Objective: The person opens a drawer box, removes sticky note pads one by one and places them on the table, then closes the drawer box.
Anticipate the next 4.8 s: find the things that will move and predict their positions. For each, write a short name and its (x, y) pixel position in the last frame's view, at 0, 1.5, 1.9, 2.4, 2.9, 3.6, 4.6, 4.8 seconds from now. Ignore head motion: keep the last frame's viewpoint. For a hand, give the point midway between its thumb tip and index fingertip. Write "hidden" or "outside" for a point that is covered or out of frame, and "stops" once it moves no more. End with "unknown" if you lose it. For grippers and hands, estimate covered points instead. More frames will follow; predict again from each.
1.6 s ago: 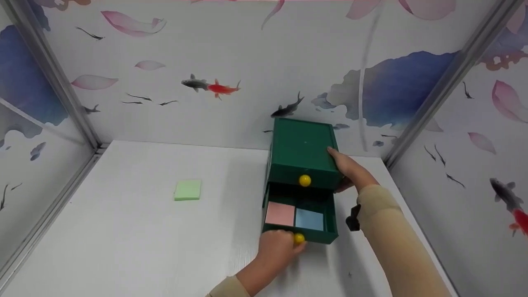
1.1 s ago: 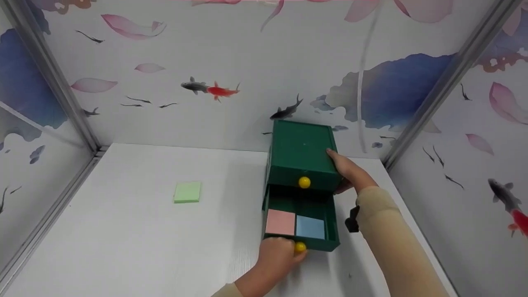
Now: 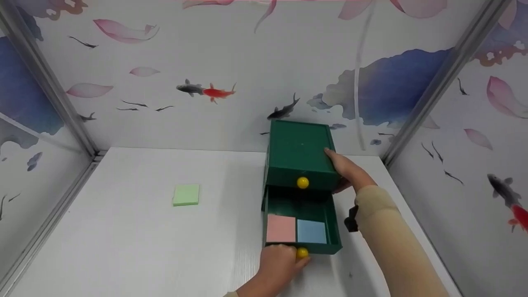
pink sticky note pad: (281, 229) (285, 230) (285, 230) (285, 230) (289, 232) (293, 235) stops
left hand: (305, 262) (298, 265) (299, 253) (298, 231) (296, 231) (294, 234) (293, 227) (293, 229)

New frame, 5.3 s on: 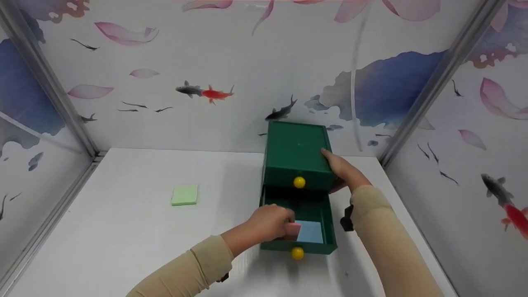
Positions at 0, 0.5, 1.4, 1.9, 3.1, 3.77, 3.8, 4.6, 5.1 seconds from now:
pink sticky note pad: (290, 230) (288, 225) (255, 216) (236, 212) (222, 206) (220, 200) (220, 200) (218, 195) (219, 194)
left hand: (294, 228) (296, 220) (257, 206) (240, 202) (224, 208) (217, 202) stops

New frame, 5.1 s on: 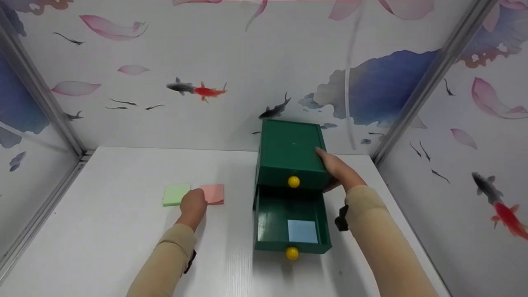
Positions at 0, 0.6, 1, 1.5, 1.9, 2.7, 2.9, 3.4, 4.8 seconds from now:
left hand: (207, 200) (215, 207) (227, 209) (244, 212) (263, 217) (294, 228) (299, 228) (303, 227) (304, 227)

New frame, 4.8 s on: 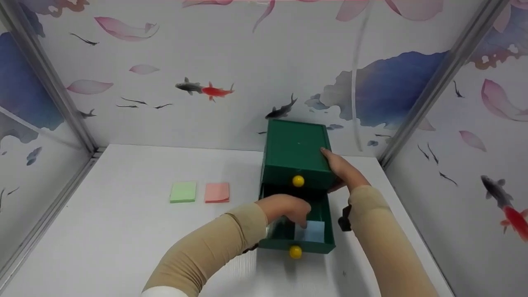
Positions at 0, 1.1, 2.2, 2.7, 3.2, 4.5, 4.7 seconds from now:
blue sticky note pad: (309, 232) (299, 229) (255, 211) (221, 200) (194, 211) (181, 217) (183, 216)
left hand: (307, 227) (295, 224) (254, 198) (221, 187) (194, 203) (179, 219) (184, 223)

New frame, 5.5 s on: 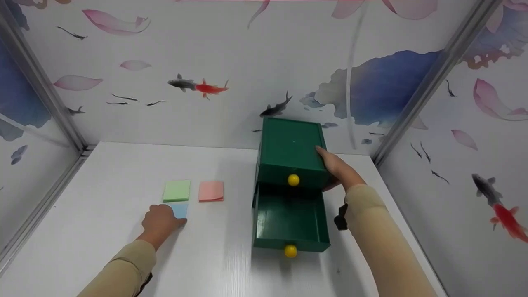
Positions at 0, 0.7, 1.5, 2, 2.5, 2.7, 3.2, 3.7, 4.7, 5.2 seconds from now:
green drawer with yellow knob: (291, 219) (291, 219) (291, 219) (291, 219) (291, 217) (291, 215) (291, 211) (291, 207) (288, 202) (288, 199)
left hand: (180, 222) (190, 216) (241, 215) (264, 242) (263, 237) (264, 234) (266, 223) (266, 212) (262, 190) (264, 185)

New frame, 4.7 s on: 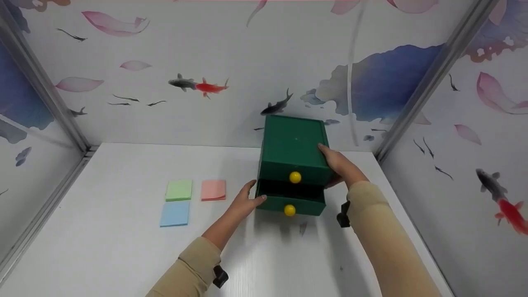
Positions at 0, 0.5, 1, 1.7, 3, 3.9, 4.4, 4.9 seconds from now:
left hand: (264, 188) (266, 184) (266, 181) (266, 183) (281, 214) (283, 214) (284, 219) (283, 224)

